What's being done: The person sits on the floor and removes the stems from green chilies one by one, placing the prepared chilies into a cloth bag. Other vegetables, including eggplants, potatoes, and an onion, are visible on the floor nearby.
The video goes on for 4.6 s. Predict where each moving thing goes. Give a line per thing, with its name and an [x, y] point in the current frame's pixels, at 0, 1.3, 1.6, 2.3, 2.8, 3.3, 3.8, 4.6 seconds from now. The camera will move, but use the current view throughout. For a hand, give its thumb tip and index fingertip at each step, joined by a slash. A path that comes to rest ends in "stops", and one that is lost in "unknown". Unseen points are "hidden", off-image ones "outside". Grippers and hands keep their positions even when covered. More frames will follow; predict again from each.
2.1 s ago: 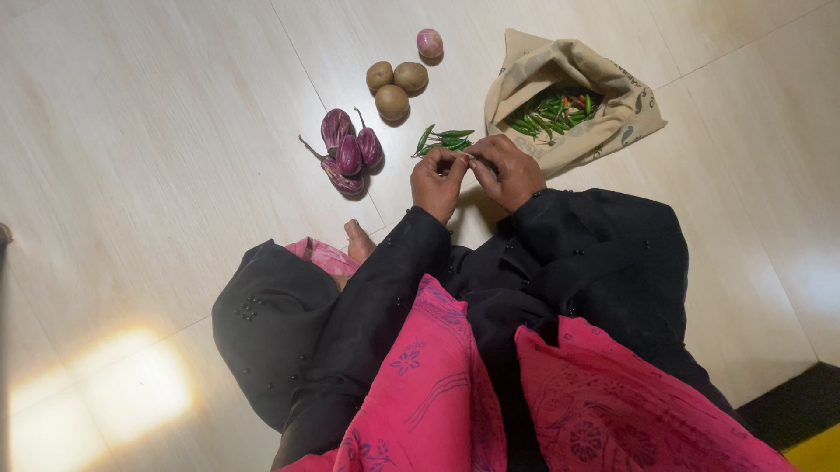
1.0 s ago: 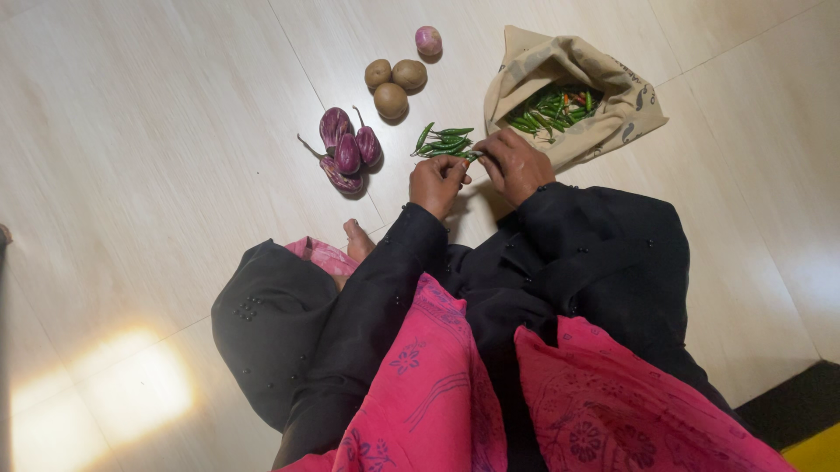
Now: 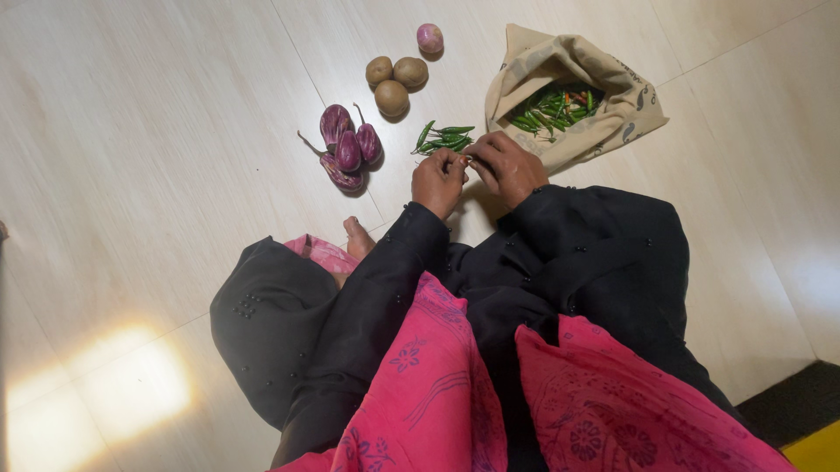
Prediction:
green chili: [467, 159] [459, 159] [460, 159] hidden hidden [451, 148] [451, 148] hidden
left hand: [463, 158]/[463, 168] [451, 162]/[449, 168] [457, 167]/[446, 155] [469, 162]/[468, 156] [470, 163]/[468, 157] [475, 155]/[485, 155] [475, 156]/[485, 154] [468, 149]/[477, 153]
right hand: [473, 163]/[469, 152] [619, 106]/[619, 93] [594, 107]/[590, 98] [517, 133]/[525, 116] [543, 101]/[551, 99] [478, 167]/[474, 153] [495, 172]/[489, 148] [490, 164]/[481, 146]

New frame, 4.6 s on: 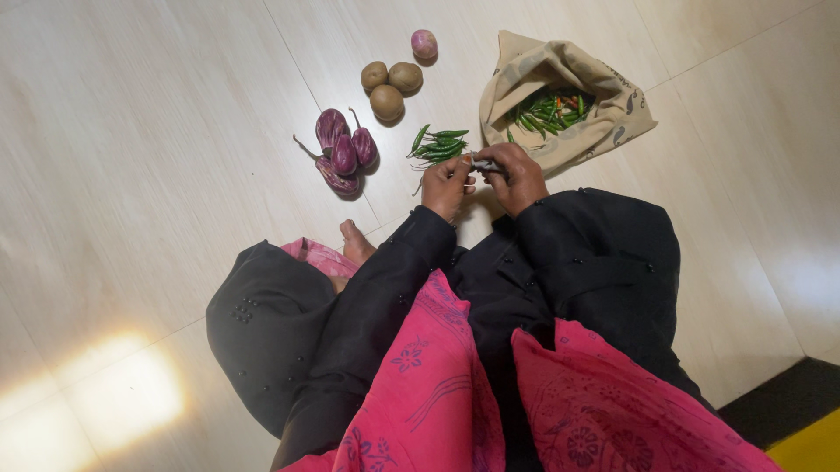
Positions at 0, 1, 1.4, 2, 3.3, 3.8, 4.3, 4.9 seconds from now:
green chili: [472, 167] [478, 165] [474, 167] [468, 169] [466, 171] [480, 152] [469, 149] hidden
left hand: [467, 157]/[476, 161] [474, 171]/[474, 158] [467, 168]/[468, 156] [466, 167]/[470, 158] [480, 172]/[481, 167] [480, 176]/[484, 157] [468, 164]/[467, 153] [471, 172]/[478, 161]

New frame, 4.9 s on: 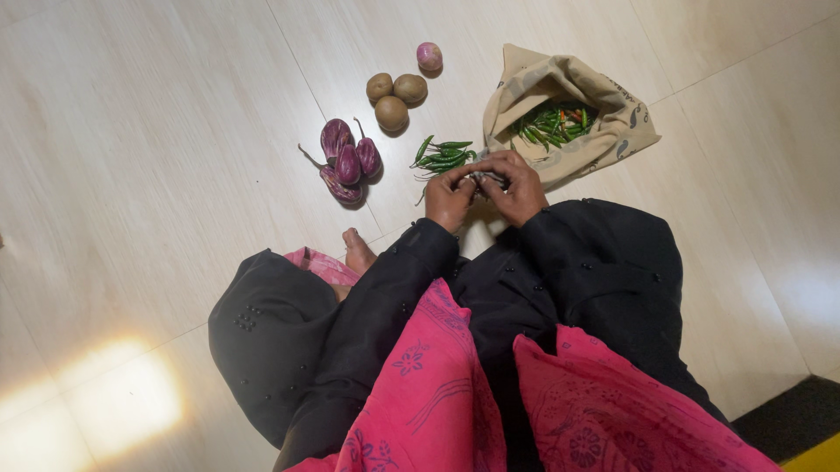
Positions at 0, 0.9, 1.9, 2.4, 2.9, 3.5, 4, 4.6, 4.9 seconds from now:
small grey wiping cloth: [487, 177] [480, 172] [489, 165] [478, 171] [472, 170] [473, 172] [464, 183] [469, 187] [476, 186]
left hand: [471, 182]/[478, 171] [481, 179]/[484, 172] [476, 177]/[475, 171] [468, 179]/[473, 169] [460, 175]/[463, 176] [476, 202]/[465, 186] [467, 190]/[457, 172] [472, 193]/[458, 160] [483, 206]/[469, 165]
right hand: [484, 181]/[475, 166] [479, 180]/[471, 163] [490, 172]/[486, 158] [476, 175]/[475, 163] [474, 177]/[470, 167] [471, 184]/[468, 173] [468, 189]/[462, 182] [470, 188]/[465, 181] [474, 186]/[472, 176]

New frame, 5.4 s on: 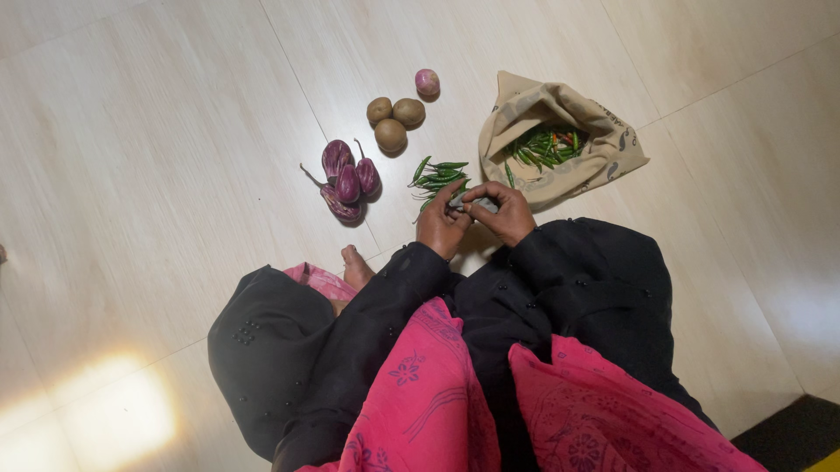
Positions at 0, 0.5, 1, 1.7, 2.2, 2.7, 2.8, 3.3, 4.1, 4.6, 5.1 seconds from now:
small grey wiping cloth: [472, 203] [476, 200] [491, 191] [487, 188] [484, 195] [492, 179] [478, 191] [494, 177] [494, 179] [481, 202] [482, 189]
green chili: [471, 213] [474, 212] [478, 211] [483, 205] [481, 199] [479, 194] [469, 199] [484, 200] [482, 201] [472, 176] [475, 186]
left hand: [471, 215]/[463, 178] [473, 214]/[463, 177] [486, 226]/[477, 179] [486, 219]/[479, 182] [480, 215]/[473, 178] [480, 211]/[472, 180] [475, 210]/[469, 178] [484, 217]/[475, 183] [481, 217]/[476, 190] [465, 197]/[462, 182] [475, 205]/[472, 195]
right hand: [468, 206]/[467, 199] [472, 207]/[476, 198] [484, 196]/[494, 177] [488, 196]/[491, 175] [479, 199]/[479, 180] [490, 186]/[492, 168] [479, 196]/[477, 178] [491, 188]/[496, 163] [490, 192]/[492, 168] [491, 186]/[480, 178] [485, 191]/[481, 176]

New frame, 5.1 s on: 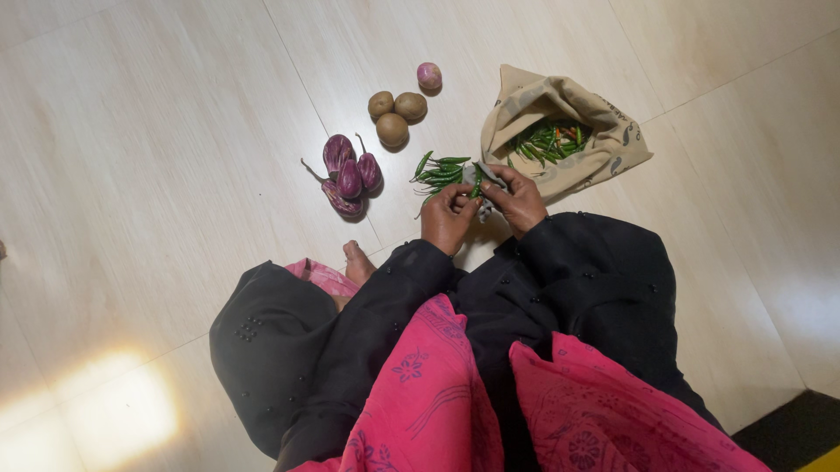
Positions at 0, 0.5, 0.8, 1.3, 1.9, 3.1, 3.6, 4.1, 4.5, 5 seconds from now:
small grey wiping cloth: [483, 184] [487, 185] [479, 192] [487, 188] [486, 187] [484, 191] [485, 194] [489, 193] [494, 186] [492, 198]
green chili: [476, 181] [482, 193] [477, 197] [486, 196] [482, 195] hidden hidden hidden [479, 172] [469, 181]
left hand: [476, 201]/[473, 190] [480, 207]/[477, 204] [478, 204]/[475, 207] [485, 203]/[489, 213] [476, 196]/[485, 213] [463, 193]/[466, 185] [458, 187]/[459, 180] [463, 187]/[466, 181] [468, 190]/[469, 183] [474, 192]/[469, 183]
right hand: [486, 186]/[483, 171] [503, 169]/[482, 170] [484, 186]/[479, 167] [495, 179]/[498, 155] [485, 186]/[488, 160] [481, 195]/[482, 185] [478, 201]/[479, 189] [479, 199]/[478, 188] [489, 187]/[489, 173] [485, 193]/[482, 185]

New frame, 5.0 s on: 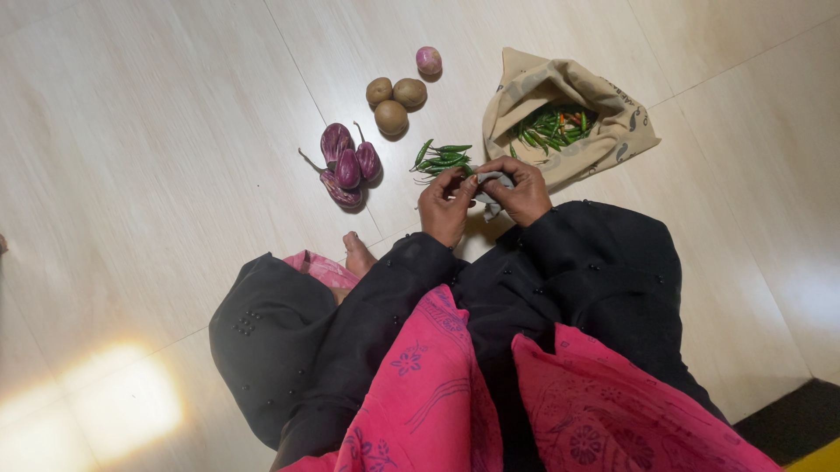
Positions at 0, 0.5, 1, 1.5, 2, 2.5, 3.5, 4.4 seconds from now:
small grey wiping cloth: [492, 187] [484, 185] [484, 178] [487, 169] [490, 167] [501, 162] [481, 178] [490, 183]
green chili: [469, 170] [477, 171] [486, 171] [479, 185] [482, 185] [485, 185] [478, 163] [477, 177]
left hand: [473, 182]/[468, 172] [470, 180]/[472, 178] [479, 185]/[485, 199] [478, 191]/[482, 188] [481, 194]/[480, 178] [480, 195]/[483, 183] [470, 185]/[467, 180] [477, 185]/[480, 187]
right hand: [485, 183]/[481, 174] [496, 169]/[480, 164] [491, 177]/[496, 148] [487, 178]/[485, 165] [490, 174]/[486, 163] [494, 170]/[498, 149] [484, 174]/[482, 160] [488, 171]/[486, 165]

